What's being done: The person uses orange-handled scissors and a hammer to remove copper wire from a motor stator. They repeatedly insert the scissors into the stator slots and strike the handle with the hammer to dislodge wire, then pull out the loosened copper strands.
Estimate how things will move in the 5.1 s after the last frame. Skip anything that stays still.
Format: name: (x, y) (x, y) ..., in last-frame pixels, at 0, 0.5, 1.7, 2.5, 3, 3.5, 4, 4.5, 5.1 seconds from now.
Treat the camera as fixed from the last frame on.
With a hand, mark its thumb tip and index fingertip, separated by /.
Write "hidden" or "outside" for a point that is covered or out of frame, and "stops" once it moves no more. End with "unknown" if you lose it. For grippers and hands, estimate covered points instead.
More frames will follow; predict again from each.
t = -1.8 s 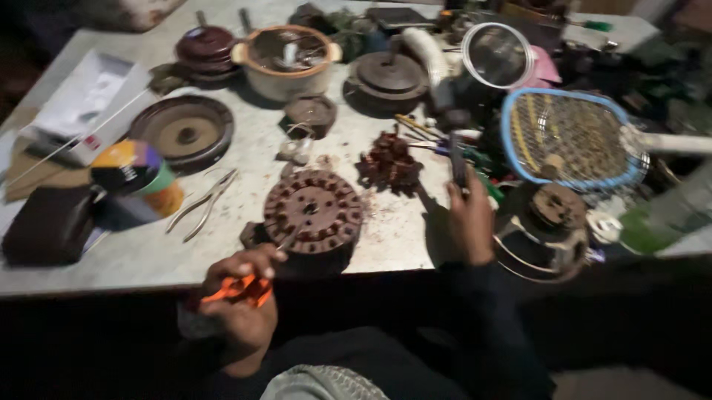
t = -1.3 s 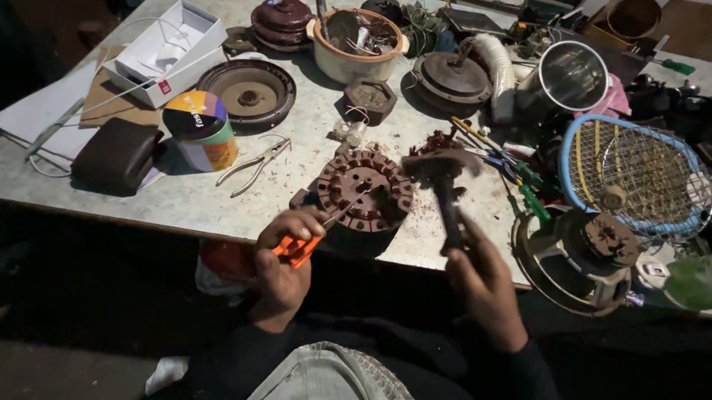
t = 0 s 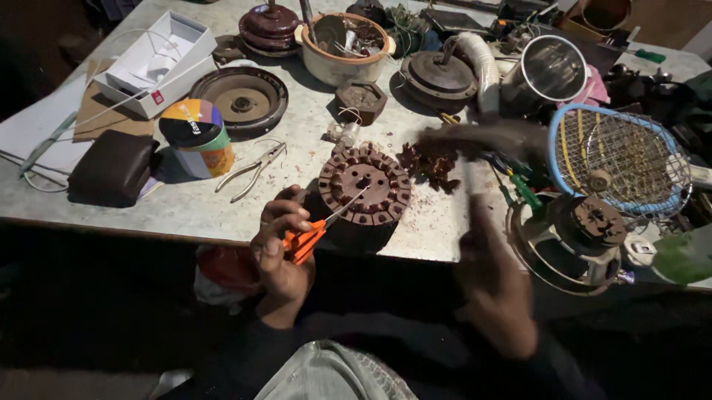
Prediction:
orange-handled scissors: (316, 230) (321, 234) (327, 235) (315, 242) (343, 238) (330, 259) (350, 258) (360, 251) (357, 255)
claw hammer: (478, 169) (391, 199) (405, 202) (417, 204) (445, 201) (428, 217) stops
left hand: (280, 243)/(308, 228) (325, 284)/(291, 222) (279, 287)/(315, 247) (275, 257)/(284, 241) (345, 273)/(343, 251) (324, 288)/(322, 274) (359, 293)/(373, 286) (373, 297)/(392, 285) (376, 293)/(390, 283)
right hand: (451, 259)/(462, 197) (416, 271)/(414, 215) (440, 268)/(430, 216) (431, 265)/(436, 222) (449, 260)/(461, 221) (438, 270)/(447, 228) (437, 271)/(447, 228) stops

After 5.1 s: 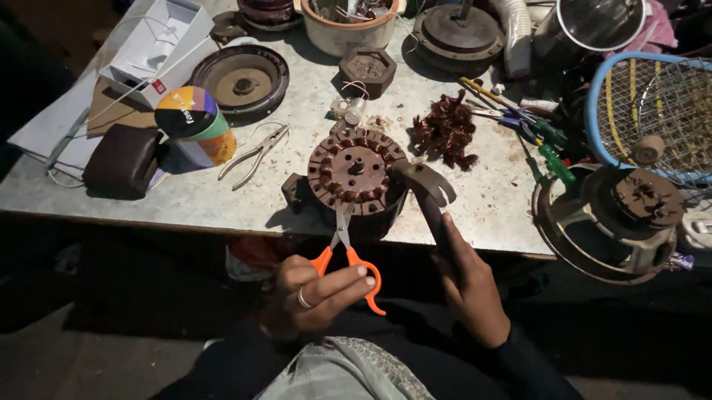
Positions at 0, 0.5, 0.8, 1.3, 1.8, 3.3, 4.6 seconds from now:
orange-handled scissors: (339, 249) (330, 268) (352, 250) (351, 242) (353, 238) (305, 227) (303, 230)
claw hammer: (428, 204) (427, 201) (428, 200) (429, 203) (429, 205) (421, 210) (417, 214)
left hand: (361, 288)/(373, 280) (346, 319)/(362, 312) (353, 295)/(374, 297) (355, 287)/(370, 285) (365, 281)/(382, 271) (293, 244)/(294, 230) (239, 269)/(291, 258)
right hand: (439, 264)/(448, 216) (441, 260)/(448, 211) (442, 260)/(448, 210) (441, 261)/(448, 211) (439, 261)/(448, 213) (435, 269)/(441, 218) (426, 269)/(436, 222)

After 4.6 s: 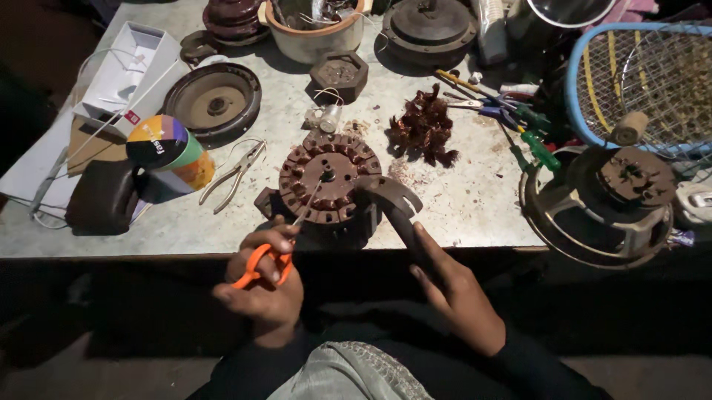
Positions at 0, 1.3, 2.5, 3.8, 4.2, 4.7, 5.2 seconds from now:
orange-handled scissors: (280, 249) (272, 236) (283, 220) (267, 231) (270, 230) stops
claw hammer: (399, 218) (394, 207) (378, 180) (383, 177) (385, 177) (390, 173) (352, 164)
left hand: (214, 298)/(273, 277) (224, 297)/(280, 255) (285, 294)/(284, 248) (213, 275)/(257, 254) (218, 274)/(246, 226) (189, 287)/(254, 239) (188, 283)/(256, 237)
right hand: (414, 273)/(419, 225) (417, 267)/(416, 217) (396, 233)/(396, 182) (401, 232)/(404, 185) (404, 233)/(408, 186) (429, 248)/(423, 186) (421, 254)/(397, 184)

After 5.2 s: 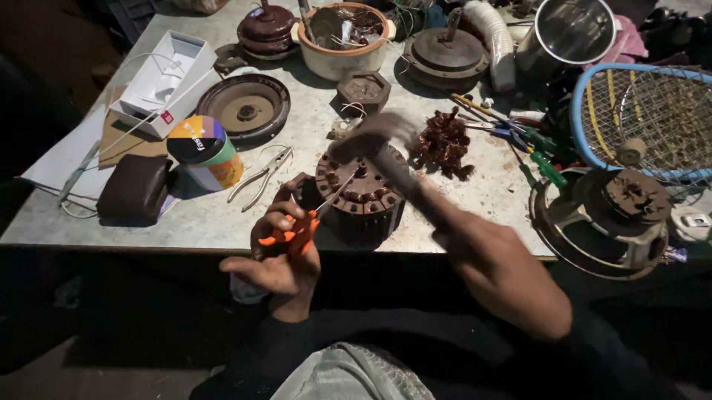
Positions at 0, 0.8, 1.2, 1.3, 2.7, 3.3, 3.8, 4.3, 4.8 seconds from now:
orange-handled scissors: (306, 223) (303, 230) (306, 231) (303, 233) (316, 220) (291, 234) (292, 243) (324, 248) (321, 253)
claw hammer: (389, 164) (387, 188) (381, 192) (384, 189) (422, 171) stops
left hand: (224, 269)/(290, 230) (221, 260)/(291, 231) (230, 271)/(296, 232) (232, 276)/(297, 233) (284, 239)/(294, 222) (279, 241)/(268, 236) (289, 249)/(275, 248) (342, 282)/(338, 272) (325, 283)/(317, 280)
right hand: (446, 248)/(431, 182) (434, 250)/(415, 194) (422, 255)/(404, 196) (432, 253)/(412, 197) (450, 238)/(440, 184) (444, 241)/(435, 185) stops

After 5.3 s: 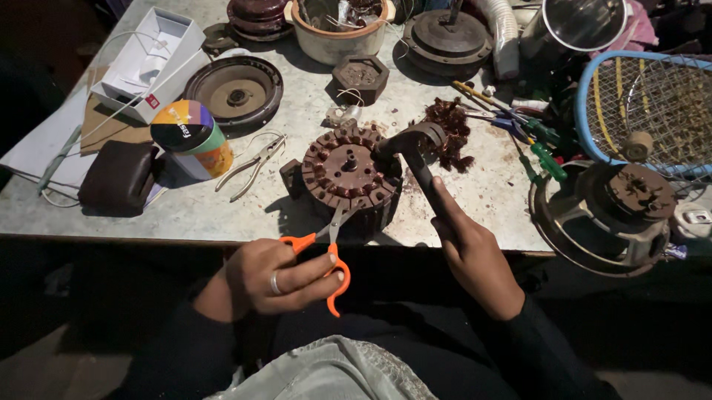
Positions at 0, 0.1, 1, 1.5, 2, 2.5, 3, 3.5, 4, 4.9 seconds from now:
orange-handled scissors: (327, 240) (326, 239) (328, 236) (333, 232) (335, 235) (327, 234) (307, 241) (317, 233) (325, 239) (342, 232)
left hand: (326, 273)/(340, 276) (328, 274)/(341, 277) (330, 270)/(341, 273) (333, 268)/(357, 267) (331, 271)/(350, 263) (319, 261)/(336, 260) (307, 263)/(300, 257) (316, 263)/(320, 250) (333, 258)/(324, 253) (350, 251)/(339, 244)

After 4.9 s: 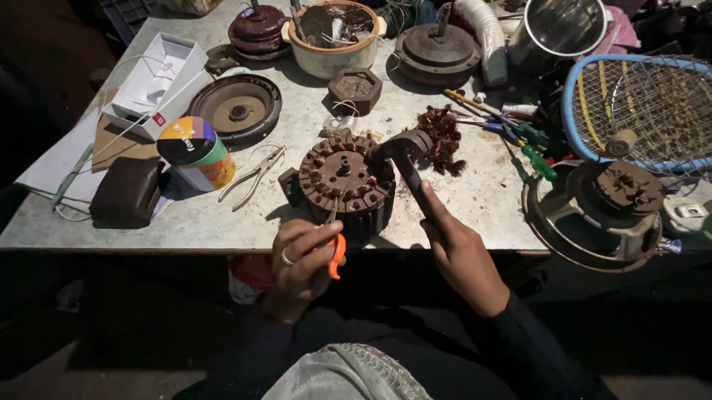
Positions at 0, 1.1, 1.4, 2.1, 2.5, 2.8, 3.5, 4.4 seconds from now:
orange-handled scissors: (335, 236) (338, 237) (339, 234) (307, 231) (303, 230) (307, 223) (305, 228) (300, 231)
claw hammer: (409, 173) (410, 172) (410, 170) (405, 178) (401, 181) (402, 182) (403, 186) (401, 188)
left hand: (344, 254)/(332, 247) (333, 261)/(336, 246) (341, 260)/(335, 247) (300, 249)/(298, 237) (291, 247)/(291, 239) (267, 235)/(278, 226) (289, 245)/(293, 229) (294, 239)/(299, 218)
right hand: (430, 235)/(426, 181) (428, 233)/(428, 182) (430, 232)/(429, 181) (429, 247)/(423, 189) (417, 248)/(417, 194) (415, 247)/(417, 193) (413, 246)/(417, 197) (410, 248)/(415, 201)

